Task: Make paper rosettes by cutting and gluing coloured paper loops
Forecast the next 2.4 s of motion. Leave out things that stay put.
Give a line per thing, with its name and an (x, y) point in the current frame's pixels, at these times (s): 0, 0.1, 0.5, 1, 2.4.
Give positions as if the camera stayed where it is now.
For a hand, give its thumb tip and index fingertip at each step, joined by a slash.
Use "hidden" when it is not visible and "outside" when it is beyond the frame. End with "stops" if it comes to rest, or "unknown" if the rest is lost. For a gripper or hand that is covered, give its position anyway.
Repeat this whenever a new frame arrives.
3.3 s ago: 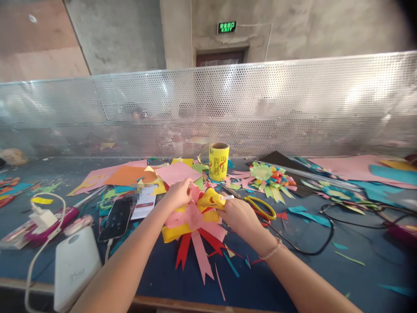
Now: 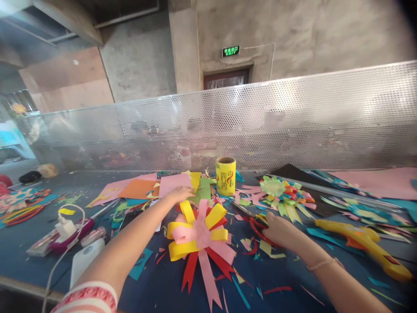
red and yellow scissors: (254, 221) (255, 221) (252, 218) (249, 210) (246, 221)
light green paper: (203, 190) (203, 190) (197, 178) (182, 173) (214, 174)
left hand: (192, 203)/(195, 198) (192, 201)/(194, 199) (185, 176)/(185, 178) (170, 172)/(170, 173) (208, 197)/(209, 193)
right hand: (268, 229)/(265, 226) (267, 228)/(265, 228) (262, 225)/(262, 224) (260, 219)/(258, 216) (239, 216)/(239, 217)

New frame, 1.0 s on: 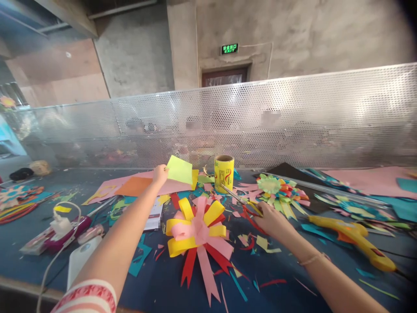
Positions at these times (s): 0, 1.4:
red and yellow scissors: (246, 206) (244, 216)
light green paper: (180, 170) (213, 172)
left hand: (168, 169)/(169, 171) (207, 194)/(208, 190)
right hand: (257, 215)/(255, 212) (238, 212)/(237, 213)

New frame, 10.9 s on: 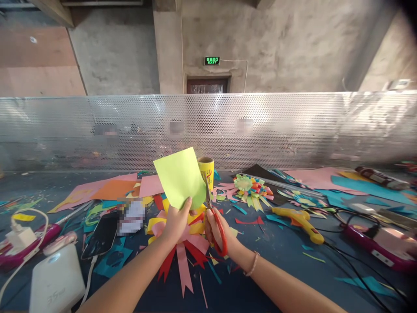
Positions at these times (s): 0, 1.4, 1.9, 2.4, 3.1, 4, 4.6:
light green paper: (180, 178) hidden (187, 177) (192, 174) (193, 173) (195, 175) (198, 176)

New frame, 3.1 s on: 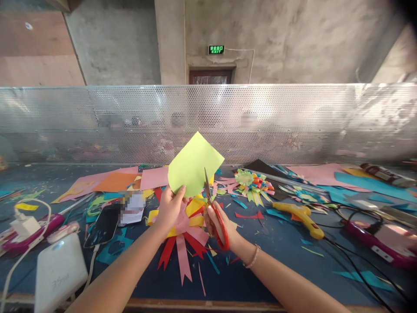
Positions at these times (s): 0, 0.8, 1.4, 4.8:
light green paper: (194, 166) (196, 169) (199, 170) (191, 181)
left hand: (186, 186)/(185, 186) (192, 191)/(190, 190) (184, 186)/(184, 185) (196, 193)/(198, 205)

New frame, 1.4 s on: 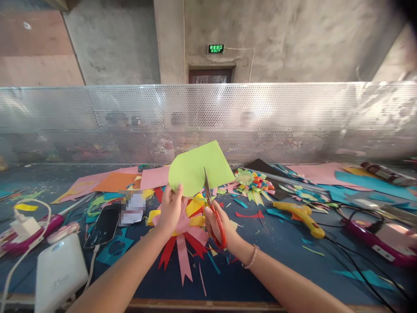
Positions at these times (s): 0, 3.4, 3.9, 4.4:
light green paper: (199, 170) (191, 181) stops
left hand: (184, 185)/(184, 185) (196, 193)/(198, 205) (195, 193)/(194, 206) (197, 192)/(196, 202)

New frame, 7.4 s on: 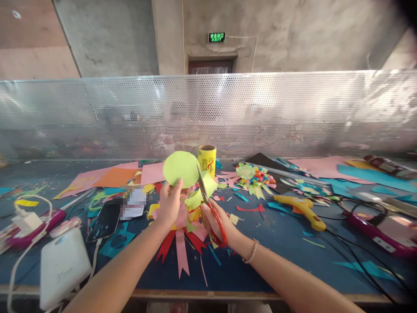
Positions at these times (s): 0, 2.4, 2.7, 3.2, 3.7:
red and yellow scissors: (208, 206) (218, 200) (224, 199) (224, 196) (233, 190)
light green paper: (182, 170) (194, 181) (196, 189) (194, 188) (175, 171)
left hand: (184, 180)/(186, 180) (190, 185)/(189, 177) (189, 184)/(187, 186) (184, 182)/(181, 184) (165, 178)/(168, 172)
right hand: (202, 205)/(207, 213) (211, 202)/(216, 202) (217, 200)/(221, 200) (215, 196)/(221, 197) (234, 196)/(236, 194)

